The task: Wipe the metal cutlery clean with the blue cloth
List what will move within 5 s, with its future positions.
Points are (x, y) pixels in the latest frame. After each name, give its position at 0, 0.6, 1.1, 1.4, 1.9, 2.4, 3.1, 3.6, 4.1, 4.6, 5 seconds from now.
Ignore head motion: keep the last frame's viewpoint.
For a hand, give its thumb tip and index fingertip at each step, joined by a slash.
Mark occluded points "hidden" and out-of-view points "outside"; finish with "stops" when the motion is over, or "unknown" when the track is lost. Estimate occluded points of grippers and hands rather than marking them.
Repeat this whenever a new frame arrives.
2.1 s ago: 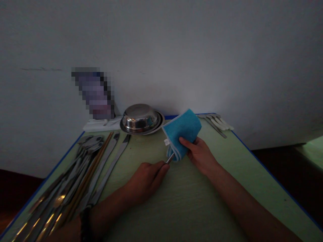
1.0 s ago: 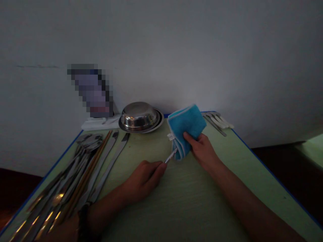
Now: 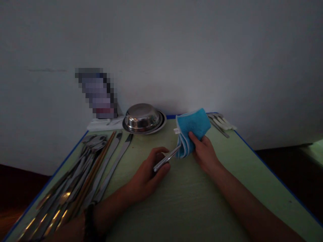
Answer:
blue cloth: (192, 130) (190, 130) (189, 131) (185, 132) (184, 133) (197, 127) (195, 125) stops
metal spoon: (175, 152) (177, 163) (176, 159) (173, 161) (168, 159) (174, 152) (175, 154) stops
left hand: (168, 165)/(170, 155) (174, 178)/(175, 163) (175, 174)/(163, 164) (172, 170)/(160, 161) (169, 163)/(165, 167) (161, 164)/(157, 175) (166, 164)/(162, 177) (166, 165)/(165, 178) stops
right hand: (190, 133)/(186, 132) (189, 131)/(187, 133) (187, 133)/(185, 132) (184, 135)/(181, 135) (183, 135)/(179, 137) (197, 128)/(195, 126) (195, 130)/(191, 130) stops

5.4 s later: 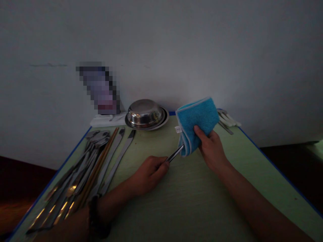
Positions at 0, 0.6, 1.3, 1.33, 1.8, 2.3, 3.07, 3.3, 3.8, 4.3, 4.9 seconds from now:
blue cloth: (196, 123) (195, 123) (201, 123) (201, 123) (187, 133) (198, 128) (199, 128) (198, 125) (192, 132) (191, 129) (186, 127)
metal spoon: (178, 151) (178, 151) (179, 145) (179, 146) (171, 157) (176, 153) (176, 147) (172, 140) (178, 152) (177, 148) (176, 148)
left hand: (170, 163)/(164, 176) (169, 163)/(162, 176) (165, 153)/(162, 168) (165, 153)/(162, 169) (173, 164)/(169, 174) (171, 161)/(166, 176) (166, 153)/(160, 170) (161, 149)/(157, 165) (173, 164)/(167, 177) (170, 160)/(165, 175) (171, 161)/(166, 174)
right hand: (197, 128)/(193, 127) (195, 128)/(191, 126) (200, 125)/(198, 133) (201, 124)/(201, 135) (187, 132)/(185, 135) (194, 130)/(190, 132) (206, 124)/(202, 122) (201, 128)/(201, 120) (189, 131)/(188, 128) (194, 133)/(193, 127) (198, 126)/(194, 120)

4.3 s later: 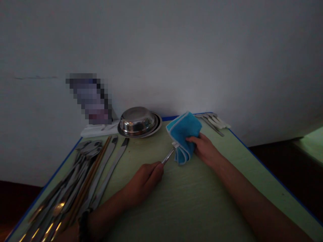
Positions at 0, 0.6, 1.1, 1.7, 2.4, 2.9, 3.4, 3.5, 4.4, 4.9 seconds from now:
blue cloth: (184, 134) (179, 132) (181, 137) (175, 143) (179, 139) (180, 140) (181, 139) (176, 142) (195, 157) (188, 167)
metal spoon: (170, 154) (169, 155) (173, 155) (167, 159) (172, 158) (173, 156) (174, 156) (170, 160) (167, 153) (162, 160)
left hand: (164, 167)/(159, 183) (165, 167)/(160, 182) (167, 169)/(162, 183) (166, 169)/(163, 182) (167, 172)/(161, 186) (168, 172)/(163, 185) (167, 173)/(163, 183) (167, 171)/(161, 181) (148, 150)/(156, 158) (156, 155)/(157, 167)
right hand: (186, 138)/(186, 132) (190, 131)/(186, 125) (186, 132)/(182, 136) (177, 139)/(174, 142) (182, 136)/(180, 137) (184, 134)/(180, 137) (184, 134)/(180, 137) (181, 136)/(176, 139) (192, 156)/(198, 160) (183, 163)/(191, 167)

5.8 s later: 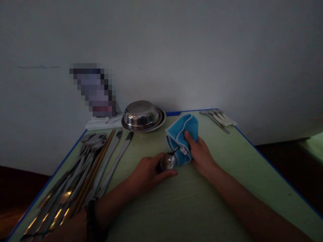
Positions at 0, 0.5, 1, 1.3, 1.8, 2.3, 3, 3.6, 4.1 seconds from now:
blue cloth: (182, 138) (189, 134) (172, 132) (173, 133) (177, 132) (180, 133) (180, 132) (184, 131) (174, 136)
metal spoon: (172, 155) (176, 151) (165, 146) (164, 147) (170, 148) (173, 148) (171, 144) (173, 151) (168, 151)
left hand: (175, 170)/(168, 167) (173, 166)/(168, 168) (167, 152)/(167, 152) (165, 151)/(166, 153) (170, 160)/(167, 144) (171, 161)/(168, 146) (167, 155)/(160, 149) (170, 164)/(165, 167) (167, 157)/(166, 164)
right hand: (187, 132)/(182, 135) (192, 128)/(188, 130) (176, 128)/(172, 129) (177, 128)/(172, 129) (181, 126)/(176, 128) (186, 125)/(179, 127) (186, 125)/(180, 126) (190, 123)/(182, 124) (179, 131)/(175, 134)

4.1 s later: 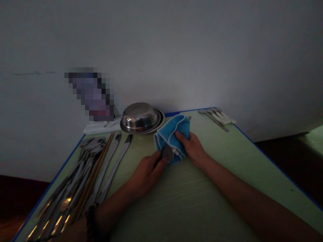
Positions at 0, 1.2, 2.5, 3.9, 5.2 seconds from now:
blue cloth: (173, 137) (200, 154) (177, 137) (182, 138) (184, 134)
metal spoon: (168, 152) (173, 151) (169, 162) (173, 151) (176, 152)
left hand: (167, 159)/(167, 166) (159, 151)/(159, 162) (172, 166)/(167, 172) (169, 160)/(166, 172) (173, 166)/(167, 177)
right hand: (178, 132)/(174, 135) (195, 147)/(196, 152) (182, 131)/(179, 130) (184, 132)/(180, 131) (186, 128)/(184, 126)

